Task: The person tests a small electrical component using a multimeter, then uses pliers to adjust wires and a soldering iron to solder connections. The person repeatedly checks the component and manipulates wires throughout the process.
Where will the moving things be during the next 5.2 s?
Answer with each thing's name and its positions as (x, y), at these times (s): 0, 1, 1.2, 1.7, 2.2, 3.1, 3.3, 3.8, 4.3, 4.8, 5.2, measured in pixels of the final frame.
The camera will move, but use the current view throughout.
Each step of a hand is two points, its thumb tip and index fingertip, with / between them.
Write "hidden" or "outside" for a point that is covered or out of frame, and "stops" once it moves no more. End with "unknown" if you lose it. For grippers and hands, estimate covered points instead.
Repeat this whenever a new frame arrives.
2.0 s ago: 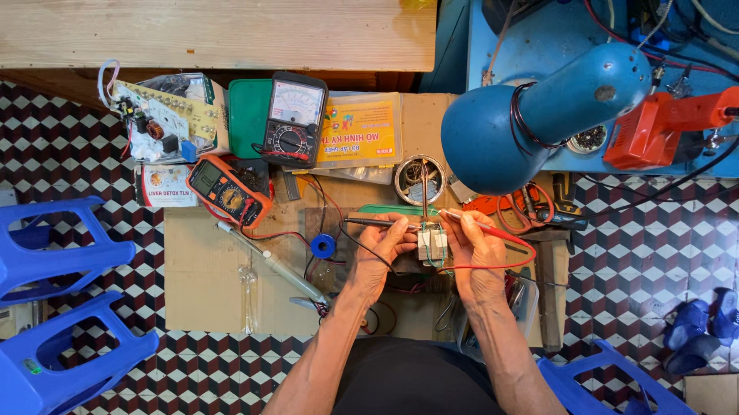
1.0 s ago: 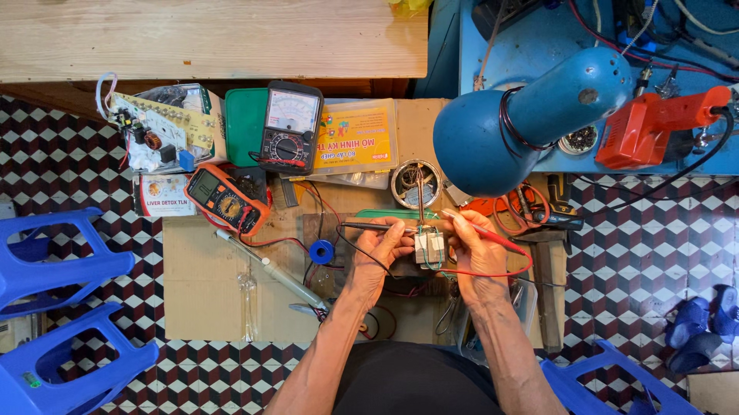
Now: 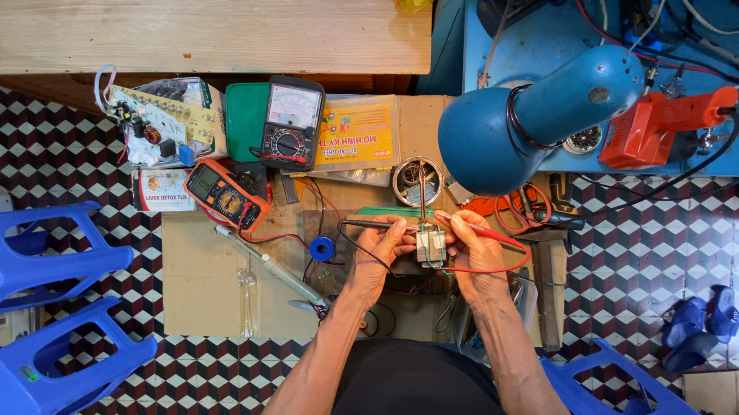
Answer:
black multimeter probe: (368, 224) (370, 225) (371, 224) (371, 224) (370, 226) (370, 223) (370, 223) (365, 225) (365, 226) (280, 254) (298, 249)
red multimeter probe: (485, 233) (478, 226) (480, 228) (479, 229) (479, 230) (480, 227) (481, 228) (476, 233) (479, 237) (433, 347) (399, 333)
left hand: (400, 225)/(402, 221) (399, 225)/(402, 221) (400, 225)/(404, 221) (399, 226)/(403, 221) (399, 227)/(403, 223) (399, 224)/(404, 221) (398, 224)/(402, 221) (394, 227)/(397, 223) (392, 226)/(397, 222) (293, 259)/(292, 250) (352, 262)/(353, 249)
right hand: (459, 220)/(458, 215) (459, 213)/(455, 212) (461, 213)/(458, 213) (460, 213)/(457, 212) (462, 214)/(458, 214) (462, 212)/(459, 211) (461, 213)/(457, 211) (455, 220)/(452, 218) (459, 222)/(459, 218) (429, 338)/(416, 313) (431, 297)/(460, 281)

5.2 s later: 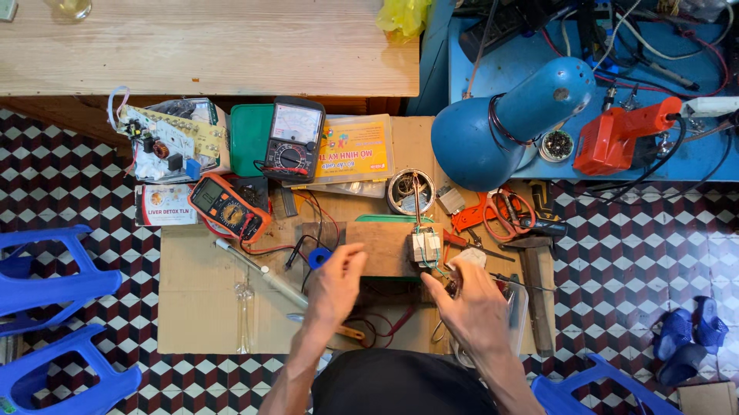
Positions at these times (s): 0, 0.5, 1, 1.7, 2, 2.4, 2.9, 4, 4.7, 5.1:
small transformer with copper prongs: (426, 247) (438, 249) (434, 240) (433, 246) (438, 252) (440, 256) (436, 259) (429, 260) stops
left hand: (355, 257)/(355, 248) (436, 258)/(422, 237) (438, 258)/(424, 225) (440, 261)/(424, 231) (446, 268)/(430, 237) (450, 270)/(435, 240) (449, 269)/(434, 243) (439, 273)/(426, 241) stops
right hand: (429, 286)/(454, 272) (427, 258)/(445, 249) (429, 258)/(446, 235) (431, 275)/(449, 238) (471, 264)/(473, 244) (464, 261)/(468, 245) (457, 262)/(463, 245) (451, 262)/(451, 250) (454, 263)/(451, 253) (452, 262)/(451, 256)

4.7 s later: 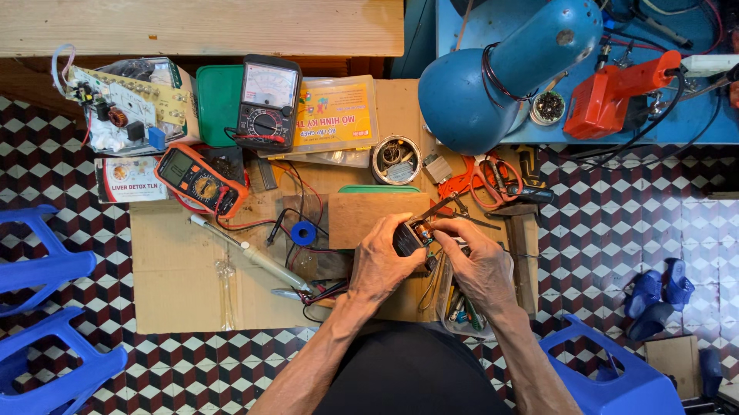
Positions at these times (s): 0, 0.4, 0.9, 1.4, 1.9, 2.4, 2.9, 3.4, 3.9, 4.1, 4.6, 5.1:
small transformer with copper prongs: (412, 236) (411, 237) (410, 240) (405, 233) (403, 231) (408, 232) (412, 235) (410, 228) (419, 223) (425, 229) (441, 216) (452, 203)
left hand: (421, 249)/(408, 214) (420, 250)/(407, 216) (419, 249)/(406, 216) (415, 243)/(399, 208) (419, 239)/(398, 215) (419, 243)/(400, 212) (421, 247)/(406, 210) (419, 245)/(401, 208) (420, 240)/(416, 210) (420, 241)/(421, 212) (424, 231)/(423, 198) (409, 196)/(417, 195)
right hand: (439, 238)/(436, 227) (437, 237)/(436, 231) (433, 236)/(436, 229) (460, 230)/(453, 217) (448, 230)/(446, 220) (436, 225)/(433, 219) (437, 232)/(438, 225) (469, 225)/(459, 217) (435, 238)/(430, 215) (447, 227)/(428, 225) (454, 222)/(431, 207) (450, 218)/(452, 189)

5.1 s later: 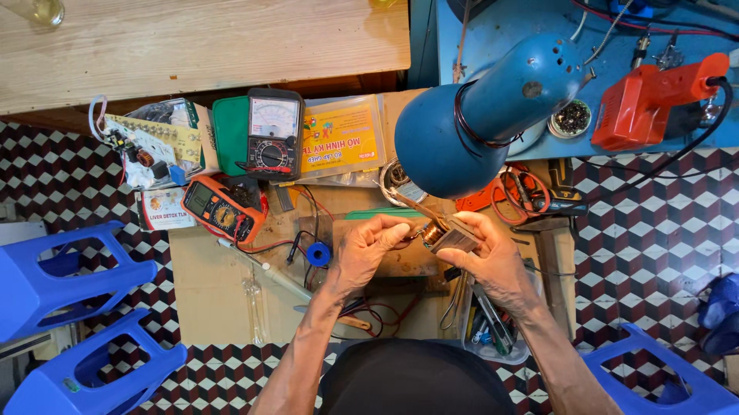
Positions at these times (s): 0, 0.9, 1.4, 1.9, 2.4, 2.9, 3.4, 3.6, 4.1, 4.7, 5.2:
small transformer with copper prongs: (448, 236) (444, 239) (442, 242) (442, 243) (439, 244) (436, 251) (413, 246) (407, 247) (399, 247) stops
left hand: (401, 230)/(413, 226) (406, 230)/(411, 226) (404, 243)/(410, 233) (406, 244)/(408, 235) (408, 239)/(409, 234) (428, 263)/(426, 231) (409, 245)/(401, 240) (401, 245)/(400, 242) (370, 245)/(372, 234) (371, 240)/(379, 229) (377, 238)/(386, 232)
right hand: (444, 255)/(451, 219) (438, 261)/(446, 221) (436, 264)/(443, 225) (436, 264)/(442, 225) (438, 263)/(441, 228) (457, 249)/(436, 251) (419, 269)/(433, 233) (403, 265)/(413, 232) (398, 268)/(405, 234) (387, 273)/(393, 232) (391, 274)/(400, 236)

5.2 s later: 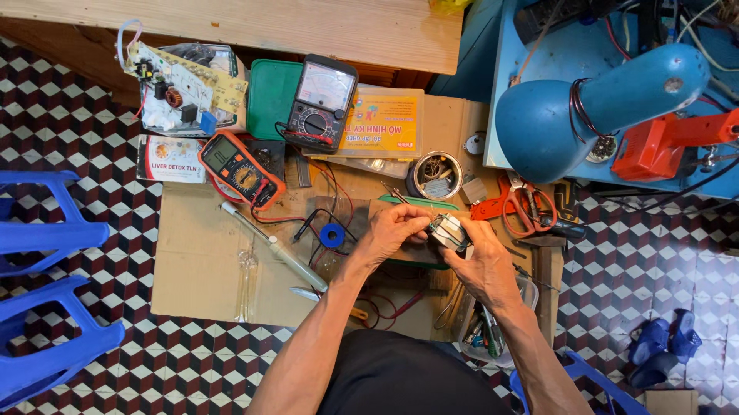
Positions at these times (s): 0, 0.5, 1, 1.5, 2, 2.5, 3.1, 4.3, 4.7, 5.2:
small transformer with copper prongs: (448, 232) (451, 233) (449, 232) (450, 233) (465, 233) (472, 226) (475, 230) (467, 230) (467, 238) (468, 241)
left hand: (424, 220)/(429, 216) (425, 221)/(430, 218) (425, 220)/(430, 217) (420, 223)/(421, 213) (463, 239)/(456, 224) (474, 247)/(462, 210) (480, 249)/(475, 206) (472, 252)/(463, 210) (470, 254)/(458, 219) (469, 253)/(459, 222)
right hand: (444, 251)/(455, 217) (448, 252)/(458, 219) (446, 251)/(456, 217) (446, 250)/(461, 219) (454, 250)/(479, 233) (500, 240)/(502, 227) (503, 246)/(499, 230) (499, 242)/(489, 229) (495, 242)/(486, 233) (497, 238)/(483, 235)

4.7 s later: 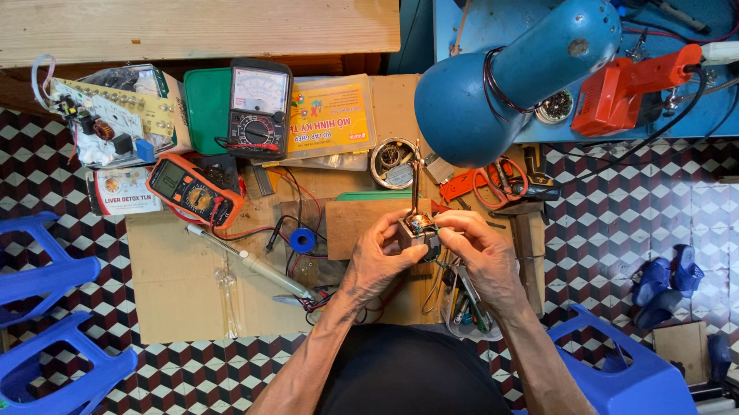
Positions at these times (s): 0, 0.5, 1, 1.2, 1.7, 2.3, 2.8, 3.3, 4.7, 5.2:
small transformer with copper prongs: (418, 233) (419, 236) (418, 234) (418, 232) (418, 229) (429, 236) (423, 224) (416, 223) (429, 241) (427, 251)
left hand: (421, 250)/(410, 212) (421, 250)/(413, 214) (421, 247)/(419, 217) (420, 246)/(417, 215) (420, 249)/(418, 211) (424, 236)/(429, 220) (425, 244)/(422, 205) (428, 240)/(405, 204) (441, 264)/(408, 231) (443, 284)/(415, 234)
right hand: (445, 235)/(436, 226) (447, 230)/(433, 228) (438, 235)/(440, 220) (430, 240)/(435, 222) (429, 244)/(433, 228) (434, 232)/(444, 214) (434, 242)/(448, 220) (437, 243)/(439, 221) (427, 258)/(428, 229) (429, 280)/(431, 234)

